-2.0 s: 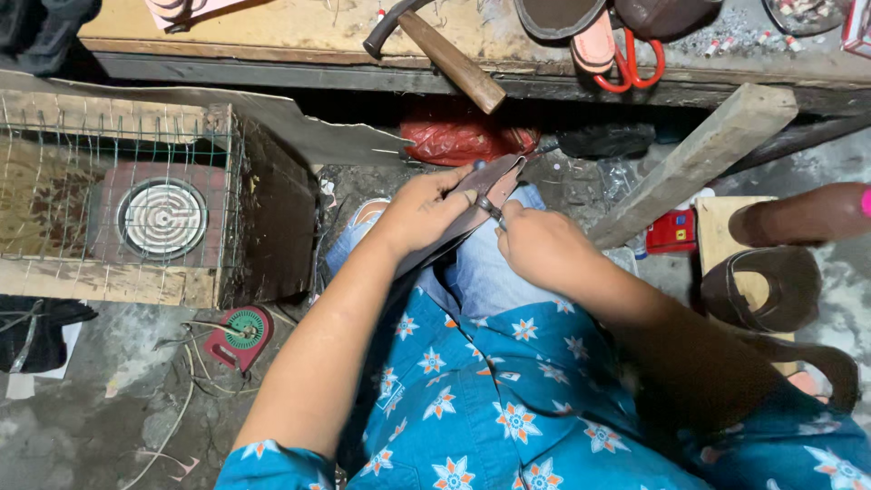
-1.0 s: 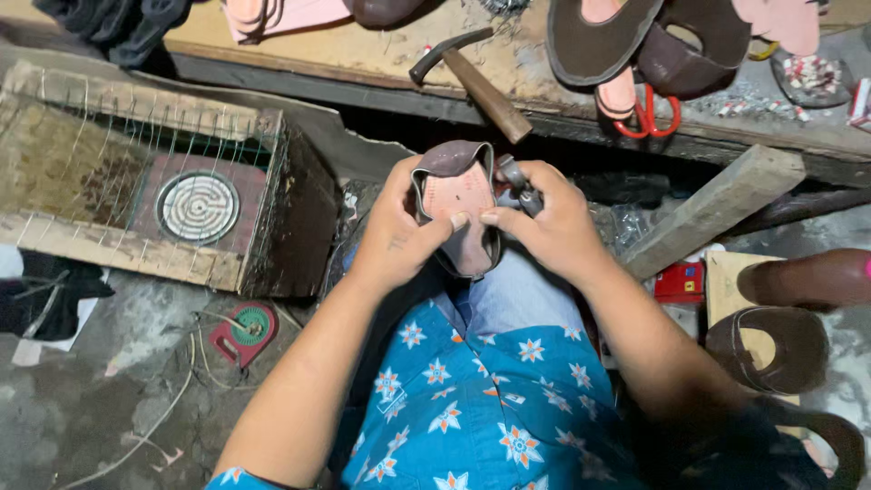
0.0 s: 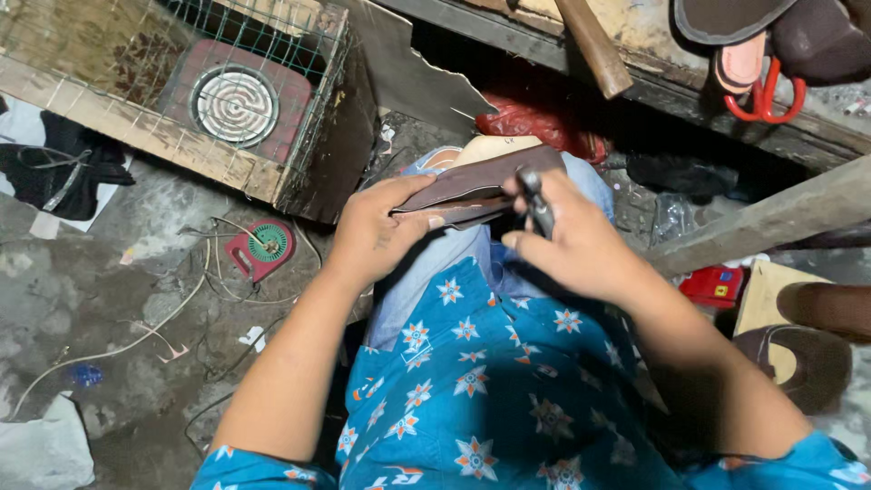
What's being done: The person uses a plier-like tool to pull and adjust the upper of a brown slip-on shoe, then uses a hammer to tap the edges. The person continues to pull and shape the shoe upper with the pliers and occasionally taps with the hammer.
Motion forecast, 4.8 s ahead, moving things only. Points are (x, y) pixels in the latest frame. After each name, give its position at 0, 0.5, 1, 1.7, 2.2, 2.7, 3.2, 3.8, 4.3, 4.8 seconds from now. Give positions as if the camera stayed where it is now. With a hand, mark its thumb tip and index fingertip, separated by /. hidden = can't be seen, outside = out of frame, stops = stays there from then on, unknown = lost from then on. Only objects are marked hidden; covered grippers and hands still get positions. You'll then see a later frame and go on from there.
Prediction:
brown slip-on shoe on a wooden last: (476, 181) (506, 202) (502, 198) (482, 172) (493, 179) (503, 183) (490, 176) (493, 185) (496, 184) (439, 194)
metal pliers with gray handles: (538, 207) (510, 268) (504, 261) (466, 206) (475, 241) (486, 243) (463, 211) (454, 222) (482, 242) (522, 230)
left hand: (435, 223)/(430, 182) (459, 253)/(461, 217) (458, 256)/(459, 213) (433, 194)/(435, 167) (429, 212)/(452, 176) (449, 239)/(471, 204) (436, 206)/(443, 174) (451, 205)/(453, 188) (441, 218)/(446, 170) (402, 202)/(386, 146)
right hand: (516, 243)/(516, 194) (506, 294)/(498, 274) (496, 282)/(503, 274) (459, 211)/(474, 190) (473, 260)/(469, 251) (484, 270)/(492, 246) (462, 224)/(476, 208) (461, 250)/(477, 238) (476, 263)/(483, 232) (501, 246)/(522, 219)

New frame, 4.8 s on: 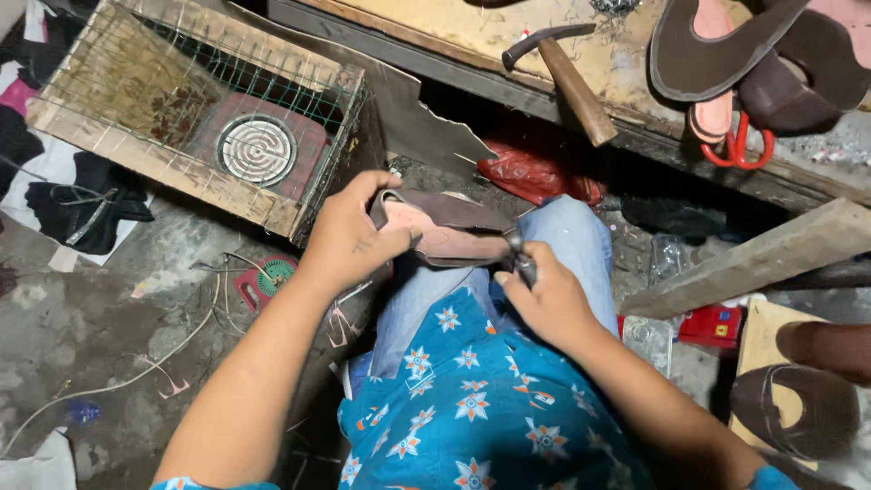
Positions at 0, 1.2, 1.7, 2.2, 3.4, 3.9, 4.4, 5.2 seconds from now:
brown slip-on shoe on a wooden last: (444, 229) (455, 216) (426, 202) (395, 183) (406, 189) (436, 209) (509, 192) (440, 214)
metal pliers with gray handles: (523, 264) (531, 228) (522, 250) (497, 272) (499, 246) (518, 244) (595, 191) (505, 268)
left hand: (410, 235)/(395, 185) (408, 184)/(398, 156) (400, 205)/(421, 189) (358, 159)/(394, 150) (383, 190)/(404, 182) (373, 198)/(378, 182) (500, 217)/(493, 171) (458, 229)/(453, 182)
right hand: (502, 279)/(522, 254) (505, 253)/(488, 216) (503, 245)/(501, 236) (468, 279)/(474, 261) (469, 263)/(478, 240) (505, 253)/(486, 226) (552, 207)/(567, 179) (499, 293)/(469, 271)

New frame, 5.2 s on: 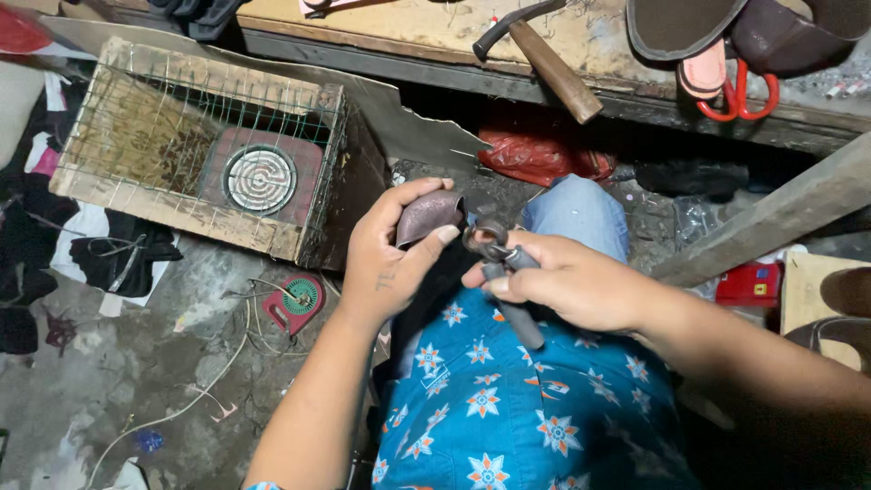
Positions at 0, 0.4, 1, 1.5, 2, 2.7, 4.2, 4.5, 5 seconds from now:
brown slip-on shoe on a wooden last: (430, 220) (448, 244) (436, 205) (397, 211) (406, 214) (410, 211) (566, 200) (572, 218) (475, 234)
metal pliers with gray handles: (505, 264) (509, 277) (473, 234) (446, 250) (453, 249) (447, 242) (643, 190) (626, 193) (625, 241)
left hand: (450, 232)/(438, 187) (462, 268)/(465, 218) (448, 220)/(431, 164) (384, 200)/(382, 155) (407, 225)/(417, 184) (400, 210)/(390, 179) (552, 209)/(564, 162) (573, 223)/(576, 187) (568, 233)/(560, 198)
right hand: (501, 290)/(471, 271) (516, 295)/(478, 275) (455, 238)/(474, 215) (439, 270)/(428, 241) (467, 246)/(429, 253) (438, 261)/(437, 227) (590, 205)/(613, 180) (599, 210)/(622, 180) (605, 257)/(605, 242)

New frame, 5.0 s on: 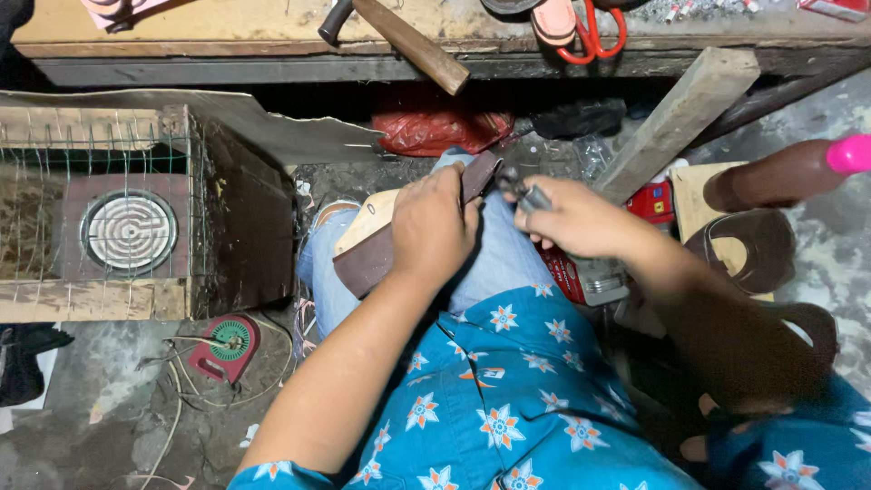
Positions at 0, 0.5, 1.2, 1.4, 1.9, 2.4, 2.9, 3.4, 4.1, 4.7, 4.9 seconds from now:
brown slip-on shoe on a wooden last: (385, 231) (406, 241) (464, 172) (462, 181) (466, 178) (393, 241) (462, 172) (463, 178) (461, 193) (392, 229) (392, 240)
metal pliers with gray handles: (531, 199) (527, 215) (500, 184) (508, 193) (507, 184) (508, 207) (487, 191) (489, 195) (486, 211) (503, 207) (509, 200)
left hand: (475, 206)/(459, 173) (480, 217)/(476, 182) (478, 183)/(456, 154) (472, 193)/(462, 162) (480, 186)/(456, 168) (469, 209)/(473, 174) (472, 188)/(452, 168) (469, 196)/(454, 174) (463, 216)/(454, 180) (470, 209)/(463, 164) (476, 219)/(468, 172)
right hand: (517, 219)/(514, 203) (537, 245)/(538, 214) (481, 188)/(503, 169) (490, 209)/(497, 208) (507, 210)/(509, 193) (512, 231)/(518, 206) (478, 200)/(490, 177) (493, 214)/(508, 195) (496, 235)/(504, 218) (514, 232)/(503, 200) (515, 238)/(514, 214)

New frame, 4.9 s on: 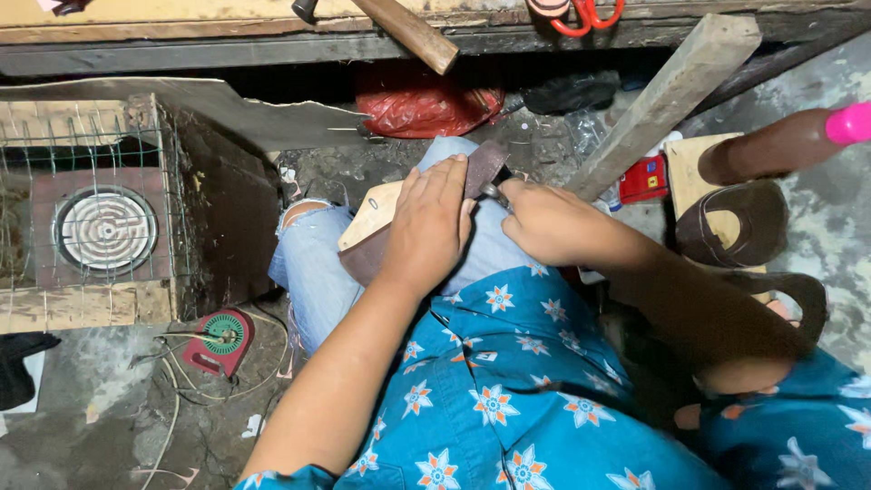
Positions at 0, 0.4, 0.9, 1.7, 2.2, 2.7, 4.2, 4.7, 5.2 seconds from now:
brown slip-on shoe on a wooden last: (384, 229) (456, 173) (375, 215) (375, 206) (378, 211) stops
metal pliers with gray handles: (502, 181) (489, 192) (504, 191) (491, 196) (506, 193) (495, 183) hidden hidden hidden
left hand: (470, 203)/(459, 154) (453, 187)/(447, 142) (468, 187)/(459, 146) (461, 183)/(463, 150) (472, 182)/(463, 147) (479, 172)/(471, 149) (468, 174)/(480, 137) stops
right hand: (510, 220)/(508, 195) (488, 204)/(499, 189) (499, 214)/(496, 188) (499, 224)/(507, 203) (507, 223)/(496, 179) (510, 210)/(513, 189) unknown

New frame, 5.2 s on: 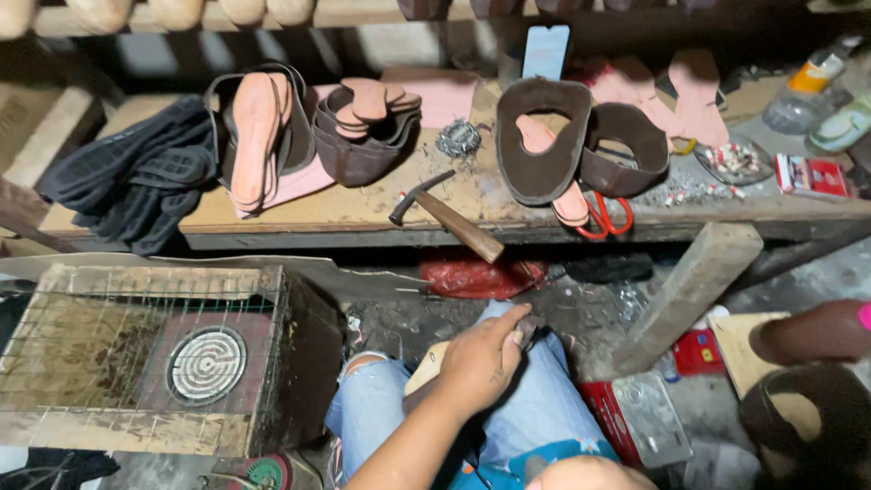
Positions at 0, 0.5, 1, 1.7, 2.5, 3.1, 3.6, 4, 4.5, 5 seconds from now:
brown slip-on shoe on a wooden last: (435, 367) (430, 365) (436, 373) (434, 372) (438, 363) (436, 373) (436, 373) (430, 369) (432, 366) (500, 338)
metal pliers with gray handles: hidden (561, 359) (546, 349) (540, 348) (541, 350) (550, 363) (550, 367) (530, 358) (546, 363) (519, 365)
left hand: (514, 340)/(524, 308) (511, 346)/(509, 312) (524, 355)/(518, 315) (523, 348)/(516, 317) (525, 344)/(516, 320) (525, 356)/(517, 326) (528, 360)/(520, 327) (518, 348)/(518, 324) (513, 360)/(515, 328) (503, 344)/(511, 326)

